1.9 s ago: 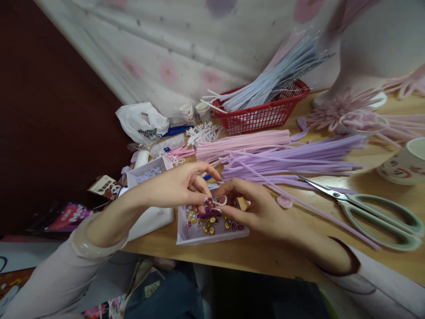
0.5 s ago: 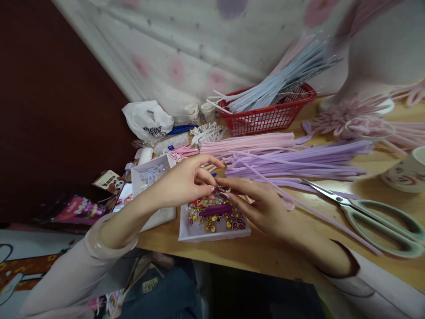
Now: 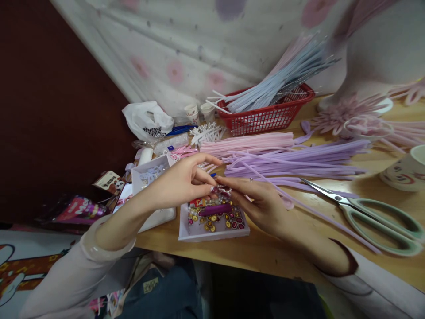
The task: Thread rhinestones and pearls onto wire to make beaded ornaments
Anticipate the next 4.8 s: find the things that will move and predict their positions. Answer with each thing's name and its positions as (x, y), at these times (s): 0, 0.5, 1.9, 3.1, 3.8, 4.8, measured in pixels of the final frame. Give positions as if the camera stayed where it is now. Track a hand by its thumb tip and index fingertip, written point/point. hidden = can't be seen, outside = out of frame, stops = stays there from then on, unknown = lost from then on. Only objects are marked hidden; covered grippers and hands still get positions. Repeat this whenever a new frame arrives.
thin wire with small pearl bead loop: (223, 191) (224, 190) (224, 191) (225, 206) (229, 203) (224, 194)
left hand: (216, 192)/(221, 168) (216, 191)/(222, 168) (221, 199)/(217, 176) (217, 206)/(215, 196) (221, 206)/(220, 189) (219, 206)/(229, 193)
right hand: (229, 192)/(213, 180) (228, 191)/(218, 187) (233, 198)/(221, 188) (228, 206)/(226, 205) (230, 205)/(227, 205) (226, 196)/(226, 192)

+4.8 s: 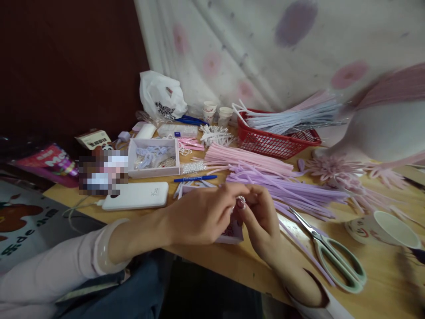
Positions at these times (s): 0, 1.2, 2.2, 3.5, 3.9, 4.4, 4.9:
thin wire with small pearl bead loop: (239, 200) (239, 199) (241, 194) (255, 207) (255, 209) (239, 207) (238, 196)
left hand: (232, 210)/(246, 201) (232, 200)/(247, 191) (252, 203)/(251, 200) (244, 210)/(251, 218) (245, 213)/(248, 224) (232, 206)/(241, 204) (233, 207)/(238, 192)
right hand: (238, 202)/(239, 199) (246, 194)/(245, 210) (277, 196)/(225, 189) (278, 187)/(257, 219) (261, 201)/(252, 220) (279, 187)/(213, 203) (281, 185)/(233, 198)

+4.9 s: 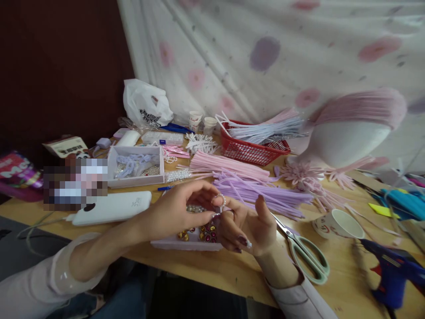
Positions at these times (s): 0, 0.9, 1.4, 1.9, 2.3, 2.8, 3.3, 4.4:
thin wire with small pearl bead loop: (220, 202) (228, 216) (245, 227) (241, 224) stops
left hand: (214, 213)/(219, 198) (217, 216)/(219, 223) (238, 222)/(238, 229) (234, 217)/(234, 226) (235, 215)/(235, 222) (233, 214)/(232, 220) stops
right hand: (255, 190)/(214, 204) (264, 213)/(261, 213) (255, 225)/(246, 224) (252, 225)/(245, 224) (254, 224)/(246, 223) (250, 227)/(240, 223) (248, 229)/(240, 228) (252, 228)/(246, 231)

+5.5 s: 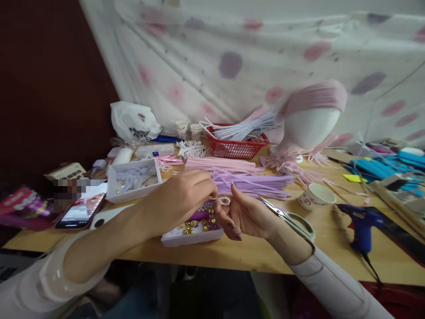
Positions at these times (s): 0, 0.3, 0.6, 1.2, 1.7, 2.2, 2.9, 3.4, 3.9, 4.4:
thin wire with small pearl bead loop: (224, 201) (204, 209) (188, 209) (196, 186) (208, 192) (209, 194) (208, 190) (204, 185) (203, 187) (200, 188)
left hand: (212, 194)/(213, 201) (191, 204)/(195, 212) (179, 206)/(186, 204) (191, 182)/(191, 178) (204, 190)/(207, 185) (206, 196)/(208, 193) (203, 189)/(208, 187) (199, 187)/(205, 186) (196, 185)/(203, 184) (195, 185)/(203, 184)
right hand: (228, 187)/(218, 212) (201, 216)/(203, 225) (201, 212)/(191, 213) (193, 196)/(191, 211) (209, 192)/(207, 201) (211, 194)/(213, 209) (210, 189)/(212, 206) (206, 183)/(203, 187) (205, 188)/(204, 190) (204, 191)/(201, 190)

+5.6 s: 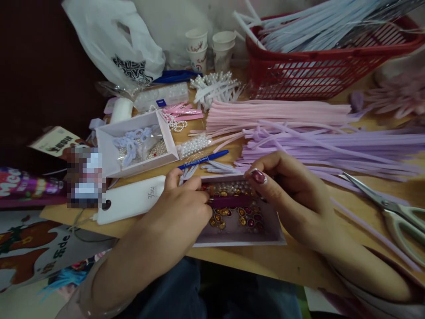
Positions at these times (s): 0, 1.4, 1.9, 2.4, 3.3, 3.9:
thin wire with small pearl bead loop: (248, 175) (233, 194) (232, 193) (232, 192) (244, 183) (255, 179)
left hand: (201, 214)/(201, 227) (229, 181)/(223, 202) (227, 181)/(225, 202) (225, 180)/(224, 202) (234, 186)/(232, 191) (241, 181)/(249, 187)
right hand: (253, 176)/(251, 182) (242, 199)/(244, 216) (243, 199)/(245, 215) (241, 199)/(242, 215) (255, 183)/(252, 200) (262, 178)/(257, 188)

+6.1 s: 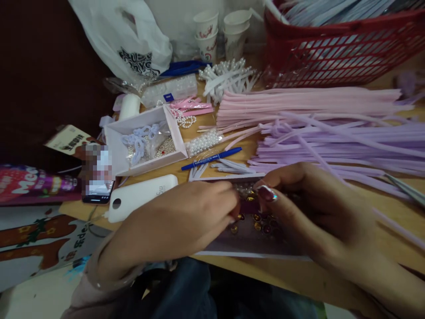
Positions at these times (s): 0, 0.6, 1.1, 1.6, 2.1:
right hand: (266, 195)/(260, 196) (267, 197)/(260, 202) (268, 196)/(262, 202) (269, 197)/(262, 203) (273, 195)/(265, 204)

